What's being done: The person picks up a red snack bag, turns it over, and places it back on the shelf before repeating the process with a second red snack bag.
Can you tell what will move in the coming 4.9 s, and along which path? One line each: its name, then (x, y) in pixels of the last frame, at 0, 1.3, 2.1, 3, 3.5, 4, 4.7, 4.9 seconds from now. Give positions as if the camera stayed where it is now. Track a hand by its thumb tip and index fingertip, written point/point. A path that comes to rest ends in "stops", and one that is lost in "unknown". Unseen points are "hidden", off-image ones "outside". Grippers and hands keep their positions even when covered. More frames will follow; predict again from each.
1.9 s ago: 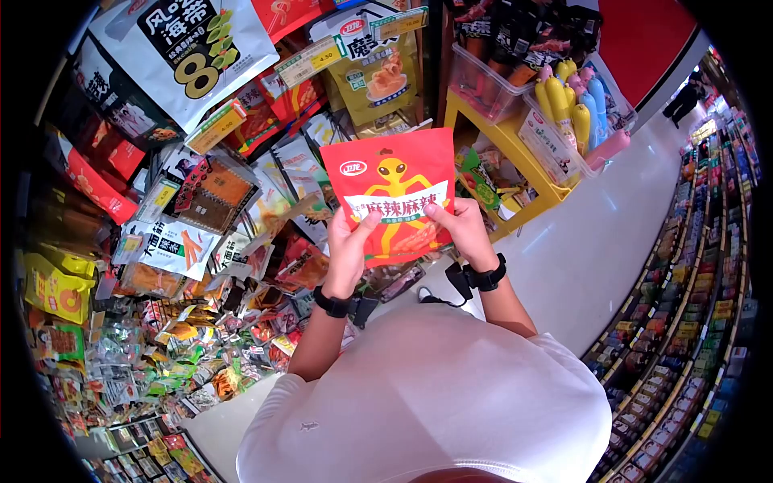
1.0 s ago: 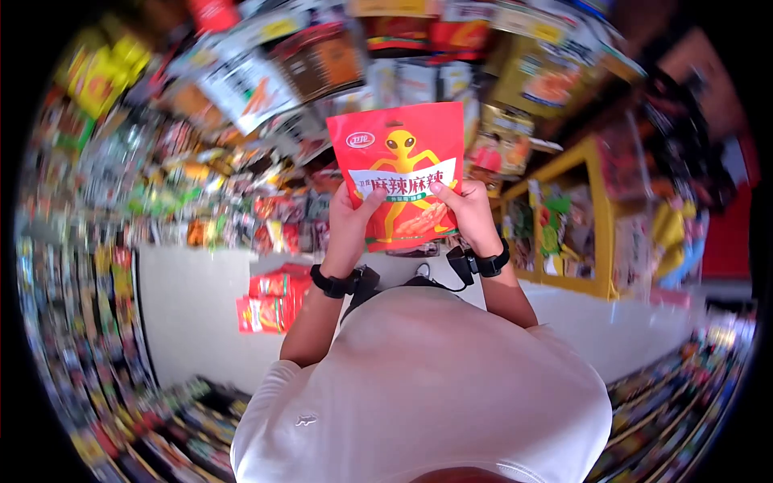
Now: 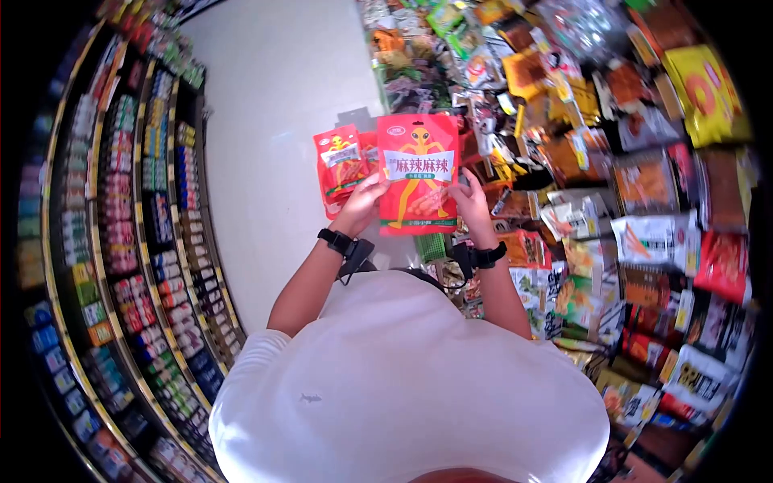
red snack bag with yellow alien: (418, 173) (342, 178) (341, 163) (336, 149) stops
red snack bag with yellow alien: (648, 317) (648, 317) (648, 317) (648, 317) (648, 317) (648, 317) (637, 321) (636, 334)
left hand: (388, 180)/(396, 171) (325, 168)/(316, 169) (324, 151)/(329, 154) (547, 262)/(550, 259) (610, 342)/(609, 336) (660, 311)/(659, 311) (661, 309)/(664, 304) (656, 321)/(657, 318)
right hand: (450, 182)/(457, 169) (358, 155)/(356, 154) (358, 149)/(355, 151) (551, 286)/(543, 266) (603, 375)/(606, 353) (651, 356)/(656, 339) (651, 349)/(653, 344) (642, 361)/(647, 353)

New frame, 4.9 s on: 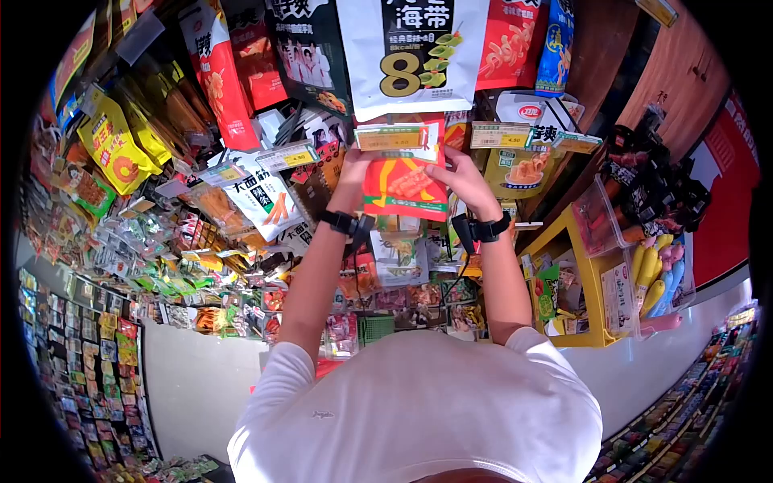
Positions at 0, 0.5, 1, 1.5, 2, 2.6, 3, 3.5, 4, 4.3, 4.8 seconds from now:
red snack bag with yellow alien: (405, 169) (406, 188) (382, 270) (318, 334) (248, 409) (250, 421) (271, 409) (279, 404) (282, 403) (286, 402) (276, 404)
left hand: (378, 143)/(381, 135) (360, 184)/(374, 166) (343, 292)/(355, 267) (284, 370)/(288, 345) (235, 440)/(234, 426) (241, 443)/(241, 437) (253, 429)/(259, 427) (265, 419)/(274, 417) (269, 424)/(278, 423) (270, 425)/(279, 423) (275, 427)/(282, 424)
right hand: (428, 163)/(425, 147) (446, 198)/(439, 180) (425, 275)/(413, 255) (345, 328)/(335, 316) (252, 406)/(245, 401) (238, 412)/(232, 406) (262, 397)/(261, 394) (267, 392)/(270, 388) (272, 385)/(273, 381) (276, 381)/(279, 379) (271, 388)/(273, 386)

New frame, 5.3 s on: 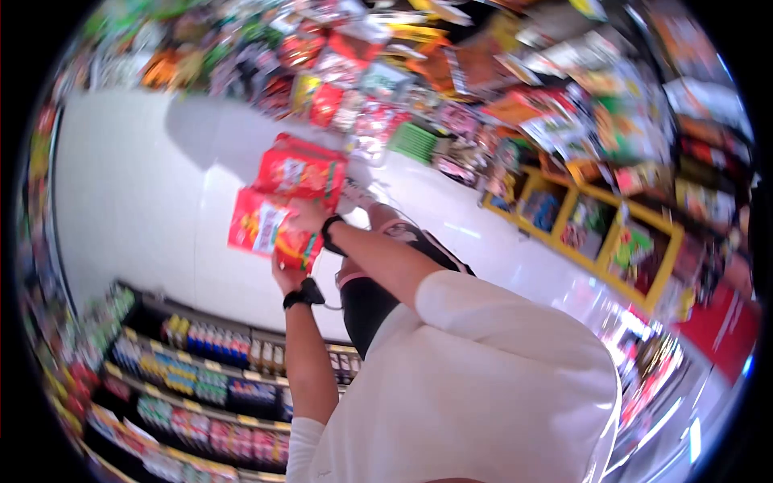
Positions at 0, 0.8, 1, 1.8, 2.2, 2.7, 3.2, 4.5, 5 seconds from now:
red snack bag with yellow alien: (273, 228) (300, 216) (336, 212) (565, 250) (619, 257) (662, 203) (688, 171) (699, 181) (705, 172)
left hand: (275, 246)/(286, 238) (308, 238)/(312, 223) (335, 240)/(339, 221) (577, 296)/(579, 268) (631, 291)/(633, 272) (683, 236)/(688, 212) (712, 203)/(714, 182) unknown
right hand: (285, 219)/(281, 204) (333, 219)/(322, 193) (374, 233)/(366, 204) (606, 302)/(600, 283) (642, 298)/(647, 282) (685, 250)/(690, 238) (710, 216)/(712, 206) (711, 214)/(715, 201) (715, 209)/(718, 197)

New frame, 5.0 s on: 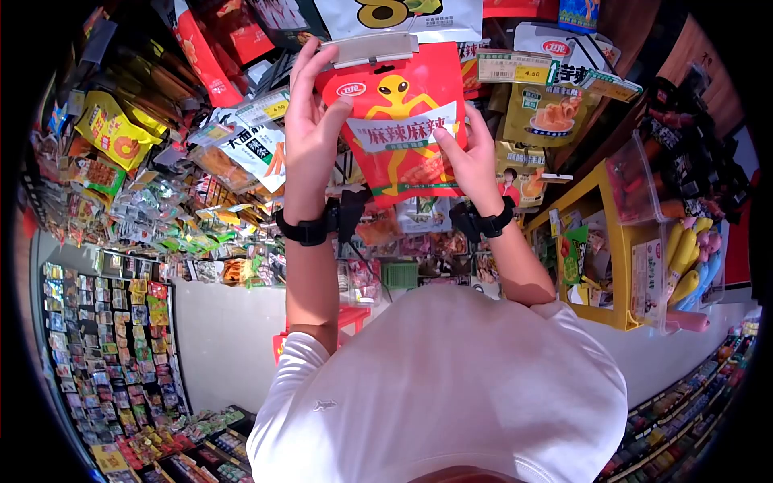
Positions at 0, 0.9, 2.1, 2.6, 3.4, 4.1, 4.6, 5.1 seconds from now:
red snack bag with yellow alien: (400, 126) (400, 98) (411, 94) (410, 75) stops
price tag holder with yellow label: (371, 50) (371, 50) (375, 73) stops
left hand: (347, 97)/(334, 46) (356, 105)/(338, 49) (391, 124)/(391, 99) (390, 265)/(381, 237) (299, 393)/(286, 378) (264, 401)/(265, 393) (268, 389)/(274, 385) (285, 370)/(292, 369)
right hand: (437, 128)/(447, 101) (425, 85)/(438, 70) (440, 98)/(449, 85) (459, 198)/(453, 200) (301, 340)/(300, 345) (261, 336)/(263, 338) (274, 329)/(277, 331) (298, 338)/(299, 330)

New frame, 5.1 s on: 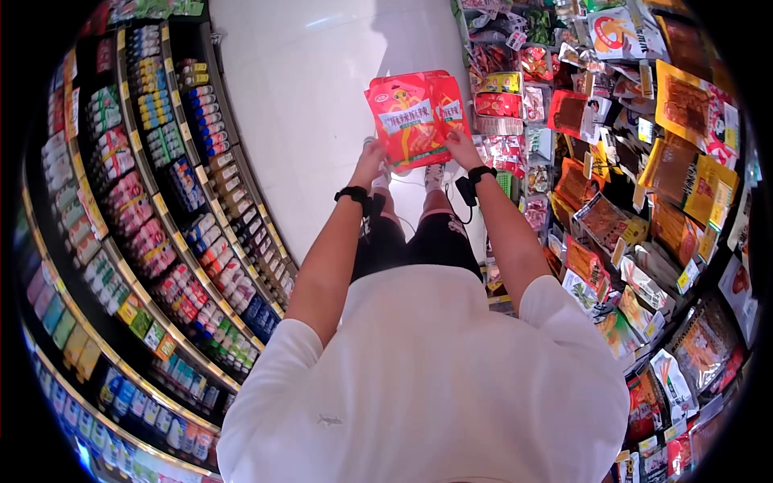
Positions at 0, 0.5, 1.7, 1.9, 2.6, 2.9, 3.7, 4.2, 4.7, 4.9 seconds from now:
red snack bag with yellow alien: (406, 122) (407, 133) (512, 323) (527, 362) (549, 397) (583, 403) (609, 403) (613, 403) (621, 406) (624, 406)
price tag holder with yellow label: (623, 454) (623, 454) (623, 454) (623, 454) (623, 454) (623, 454) (623, 454) (617, 471) stops
left hand: (384, 143)/(382, 138) (394, 146)/(386, 137) (482, 355)/(512, 337) (504, 393)/(530, 382) (543, 419)/(557, 412) (581, 425)/(594, 415) (621, 460)/(646, 450) (613, 478)/(637, 475) stops
right hand: (442, 137)/(448, 125) (425, 141)/(432, 137) (485, 383)/(507, 368) (502, 406)/(522, 394) (530, 426)/(540, 420) (566, 425)/(573, 420) (593, 425)/(598, 421) (594, 428)/(601, 422) (601, 429)/(609, 424) (604, 428)/(611, 423)

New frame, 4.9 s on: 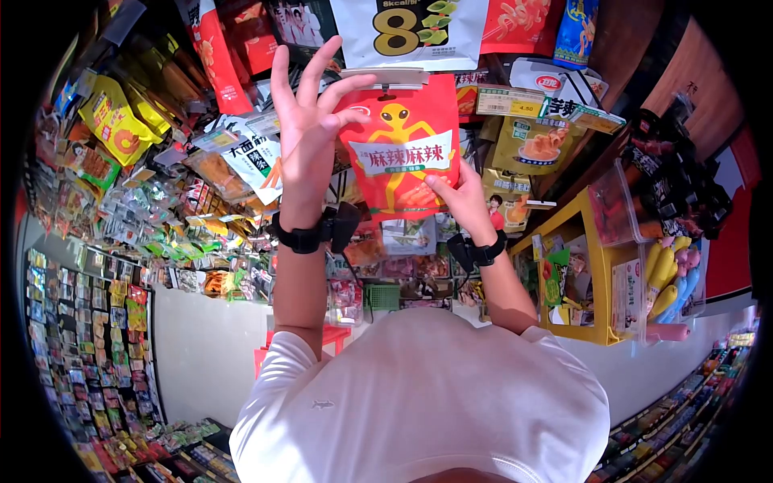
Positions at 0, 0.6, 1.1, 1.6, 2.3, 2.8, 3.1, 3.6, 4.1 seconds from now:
red snack bag with yellow alien: (402, 150) (404, 134) (418, 101) (416, 110) hidden hidden hidden hidden hidden
price tag holder with yellow label: (384, 80) (382, 99) (382, 99) (382, 99) (382, 99) hidden hidden hidden hidden
left hand: (336, 108)/(290, 38) (322, 141)/(291, 98) (399, 124)/(395, 105) (402, 128)/(400, 115) (335, 275)/(337, 263) (307, 383)/(307, 373) (291, 429)/(287, 421) (270, 413)/(270, 407) (247, 396)/(260, 392)
right hand: (428, 175)/(431, 155) (426, 153)/(429, 136) (426, 103)/(435, 91) (421, 114)/(436, 94) (430, 208)/(419, 212) (309, 353)/(309, 358) (280, 400)/(282, 402) (258, 376)/(263, 375) (265, 359)/(269, 354)

